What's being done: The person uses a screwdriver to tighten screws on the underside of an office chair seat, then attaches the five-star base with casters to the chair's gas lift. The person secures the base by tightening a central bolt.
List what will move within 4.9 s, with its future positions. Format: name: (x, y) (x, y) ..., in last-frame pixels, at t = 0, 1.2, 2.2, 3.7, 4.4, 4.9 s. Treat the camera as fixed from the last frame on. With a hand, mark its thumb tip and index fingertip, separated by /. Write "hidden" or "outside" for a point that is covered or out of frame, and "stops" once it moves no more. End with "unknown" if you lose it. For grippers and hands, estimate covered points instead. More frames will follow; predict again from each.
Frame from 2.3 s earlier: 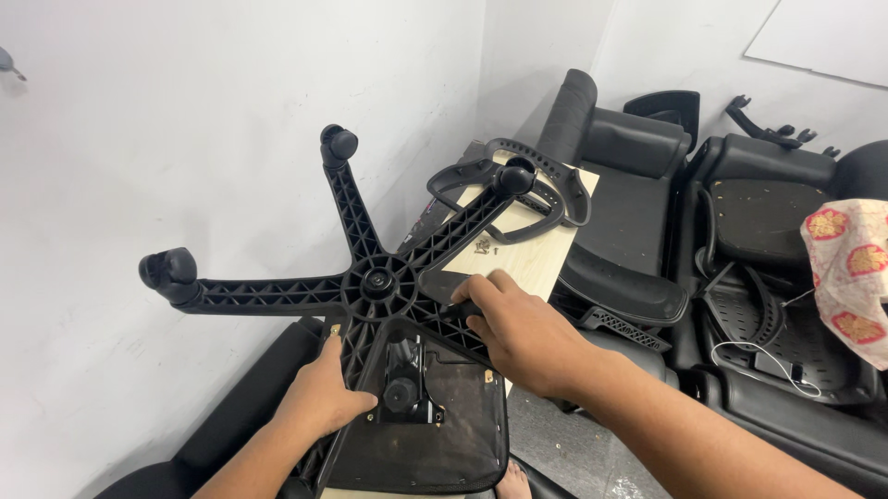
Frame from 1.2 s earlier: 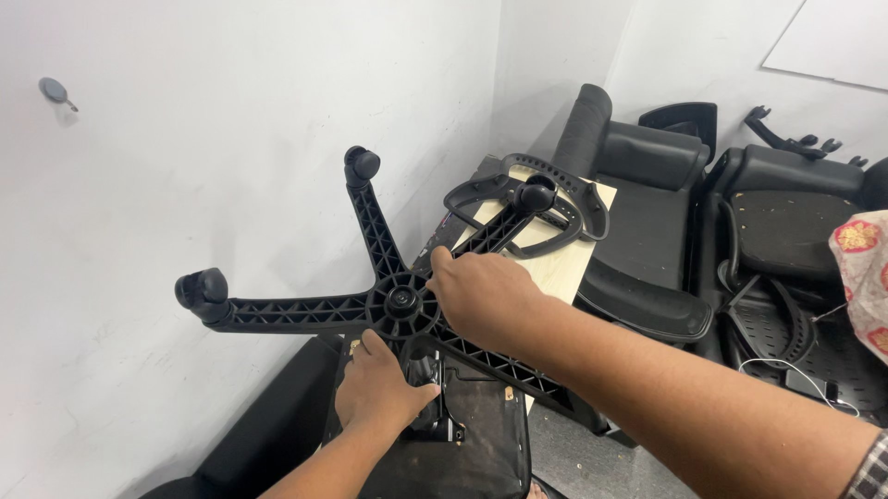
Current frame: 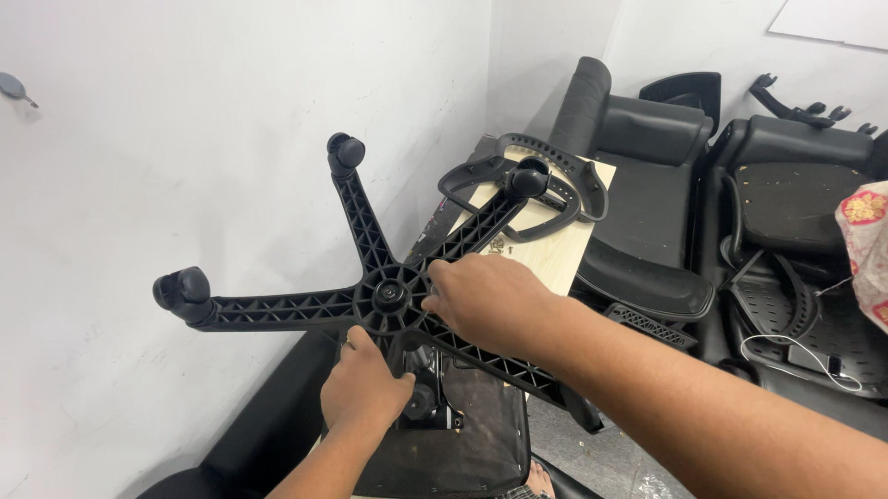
black five-star chair base with casters: (390, 295) (403, 285) (413, 273) (409, 264) (401, 275) (411, 270)
black-handled screwdriver: hidden (530, 248) (535, 246) (561, 304) (631, 270) (694, 262)
left hand: (410, 377)/(360, 348) (559, 383)/(547, 338) (450, 410)/(391, 366) (393, 398)/(372, 365) (513, 368)/(495, 315) (586, 367)/(576, 322)
right hand: (433, 308)/(457, 299) (560, 222)/(574, 237) (539, 223)/(561, 220) (591, 284)/(607, 305) (656, 217)/(671, 210) (742, 198)/(768, 183)

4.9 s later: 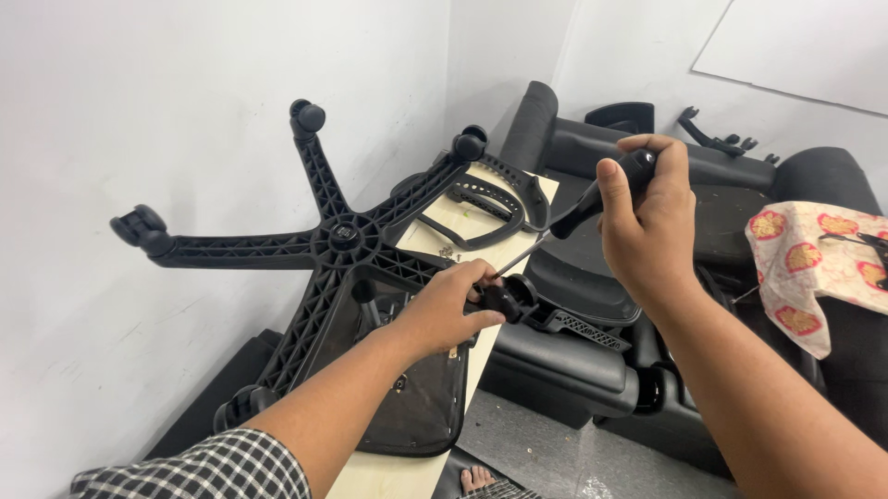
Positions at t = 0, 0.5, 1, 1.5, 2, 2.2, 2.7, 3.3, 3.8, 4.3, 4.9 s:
black five-star chair base with casters: (346, 236) (361, 228) (358, 230) (363, 228) (359, 244) (362, 236) (356, 238) (352, 239) (353, 240) (349, 251) (355, 249)
black-handled screwdriver: (573, 218) (620, 218) (587, 207) (557, 190) (492, 236) (448, 268) (391, 344) (413, 425) (416, 483) (438, 474) (561, 383)
left hand: (500, 321)/(495, 284) (536, 311)/(537, 262) (549, 322)/(525, 265) (481, 340)/(442, 272) (316, 419)/(297, 377) (301, 445)/(304, 366) (365, 425)/(339, 354) (386, 388)/(352, 343) (385, 395)/(351, 342) (400, 400)/(363, 345) (443, 406)/(406, 324)
right hand: (602, 161)/(624, 151) (644, 164)/(665, 152) (596, 152)/(605, 141) (558, 127)/(565, 112) (497, 169)/(499, 144) (449, 202)/(446, 184) (411, 270)/(412, 243) (428, 374)/(433, 341) (435, 420)/(470, 414) (443, 431)/(465, 408) (437, 401)/(425, 353)

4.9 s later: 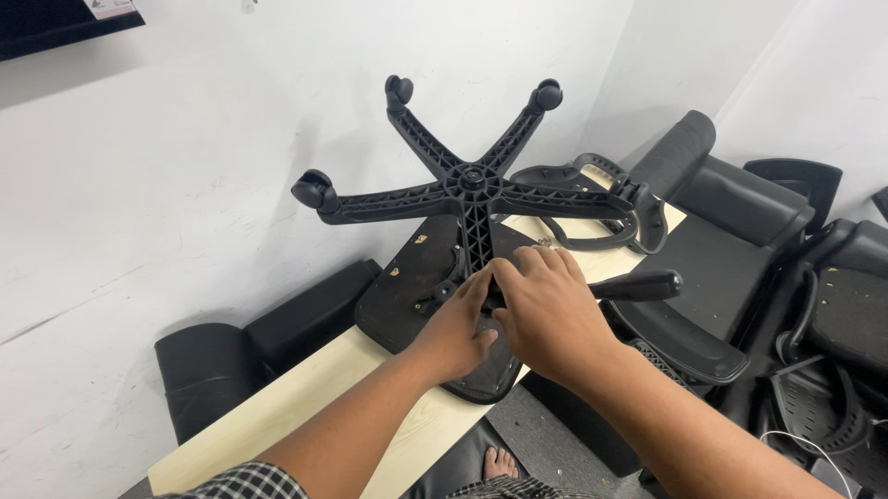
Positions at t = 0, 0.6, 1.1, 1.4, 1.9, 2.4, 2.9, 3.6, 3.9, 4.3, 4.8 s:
black-handled screwdriver: (610, 288) (652, 348) stops
left hand: (495, 333)/(488, 258) (368, 245)/(348, 192) (300, 238)/(330, 208) (348, 251)/(341, 223) (454, 313)/(435, 283) (445, 267)/(433, 251) (365, 263)/(354, 227) (491, 317)/(482, 277) (438, 266)/(418, 209) (376, 280)/(372, 246) (460, 326)/(441, 280)
right hand: (497, 314)/(500, 276) (550, 318)/(554, 314) (487, 343)/(485, 299) (481, 356)/(482, 326) (483, 329)/(486, 288) (489, 323)/(485, 291) (577, 296)/(572, 269) (523, 289)/(525, 253) (511, 313)/(510, 301) (553, 290)/(547, 269) (534, 279)/(532, 262)

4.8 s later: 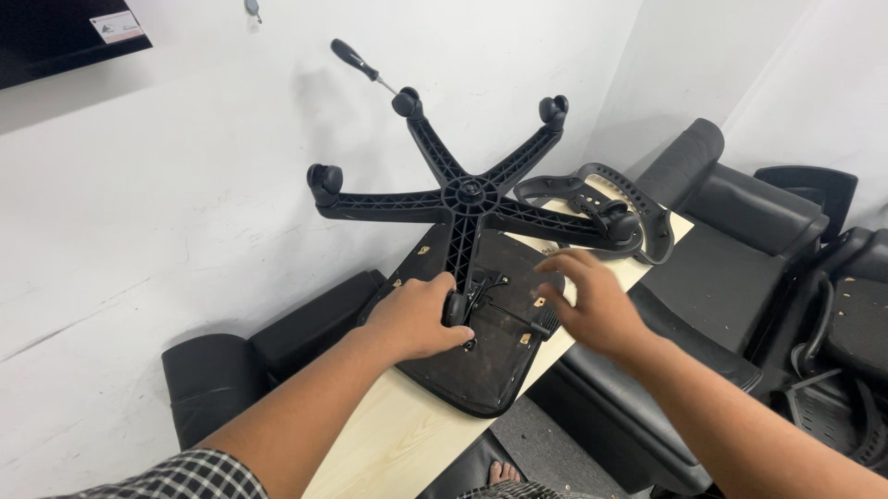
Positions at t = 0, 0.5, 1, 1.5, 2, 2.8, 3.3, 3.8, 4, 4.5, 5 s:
black-handled screwdriver: (364, 67) (364, 67) (364, 67) (364, 67) (364, 67) (364, 67) (258, 276) (301, 262) (319, 255) (366, 239) (435, 263)
left hand: (466, 338)/(448, 292) (486, 354)/(473, 299) (363, 252)/(348, 223) (409, 286)/(388, 277) (490, 296)/(468, 301) (430, 262)/(416, 256) (372, 289)/(362, 259) (383, 299)/(361, 280) (386, 306)/(364, 300) (390, 238)/(375, 272) (385, 196)/(384, 244)
right hand: (541, 291)/(539, 274) (487, 340)/(491, 302) (528, 327)/(548, 309) (572, 271)/(586, 249) (461, 339)/(461, 274) (517, 333)/(516, 291) (565, 295)/(573, 263) (558, 266)/(568, 234) (531, 283)/(539, 252) (456, 315)/(462, 293) (473, 278)/(464, 293)

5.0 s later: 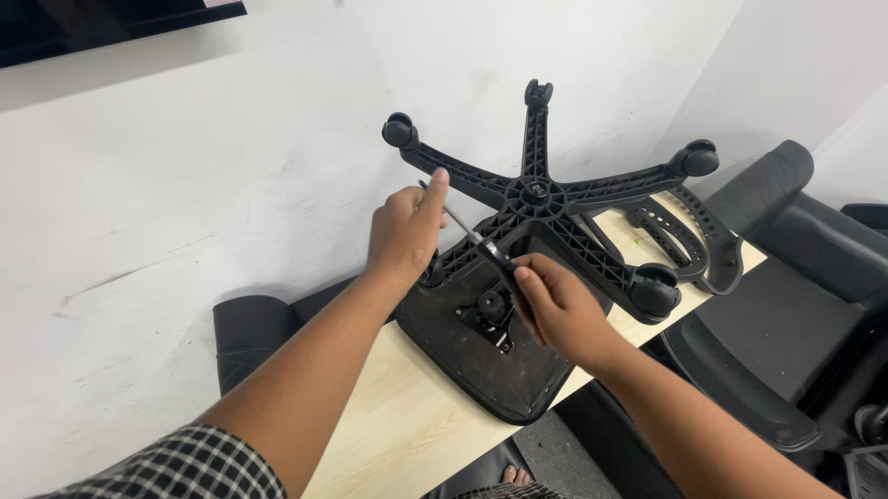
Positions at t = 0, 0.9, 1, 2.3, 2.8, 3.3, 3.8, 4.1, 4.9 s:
black five-star chair base with casters: (534, 194) (527, 185) (526, 186) (528, 184) (526, 186) (530, 185) (531, 183) (528, 183) (534, 176)
black-handled screwdriver: (493, 254) (539, 174) (535, 163) (509, 157) (510, 189) (517, 167) (535, 173) (568, 116) (662, 49)
left hand: (441, 179)/(432, 227) (480, 303)/(457, 276) (483, 305)/(460, 277) (504, 329)/(476, 307) (504, 330)/(476, 304) (499, 326)/(478, 296) (499, 320)/(477, 298) (495, 314)/(473, 305) (492, 298)/(470, 303)
right hand: (519, 272)/(507, 286) (566, 256)/(564, 242) (566, 253)/(565, 237) (521, 231)/(540, 226) (546, 236)/(536, 236) (539, 248)/(530, 236) (516, 263)/(524, 257) (543, 257)/(521, 247) (552, 214)/(525, 201)

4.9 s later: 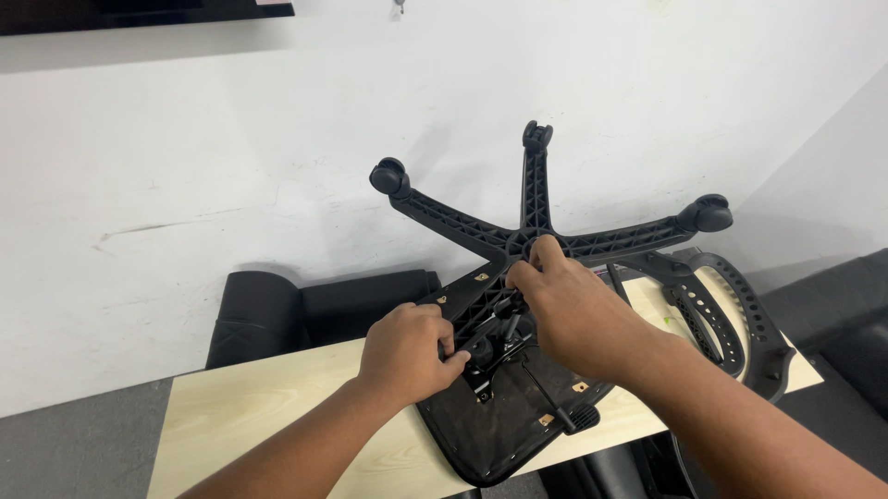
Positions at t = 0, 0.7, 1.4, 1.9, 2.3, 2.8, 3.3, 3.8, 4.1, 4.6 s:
black-handled screwdriver: (518, 330) (507, 332) (508, 320) (497, 321) (490, 324) (494, 326) (492, 317) (513, 297) (498, 302) (516, 303)
left hand: (461, 360)/(437, 360) (458, 370)/(437, 367) (435, 388)/(447, 344) (441, 389)/(455, 354) (473, 385)/(458, 355) (460, 380)/(463, 361) (467, 384)/(453, 373) (470, 384)/(457, 375) (470, 389)/(454, 380) (474, 409)/(440, 389)
right hand: (539, 299)/(515, 275) (510, 299)/(530, 300) (532, 313)/(524, 293) (521, 320)/(511, 309) (496, 321)/(499, 307) (486, 333)/(497, 314) (477, 306)/(502, 295) (525, 269)/(538, 266) (498, 274)/(515, 285) (531, 276)/(552, 292)

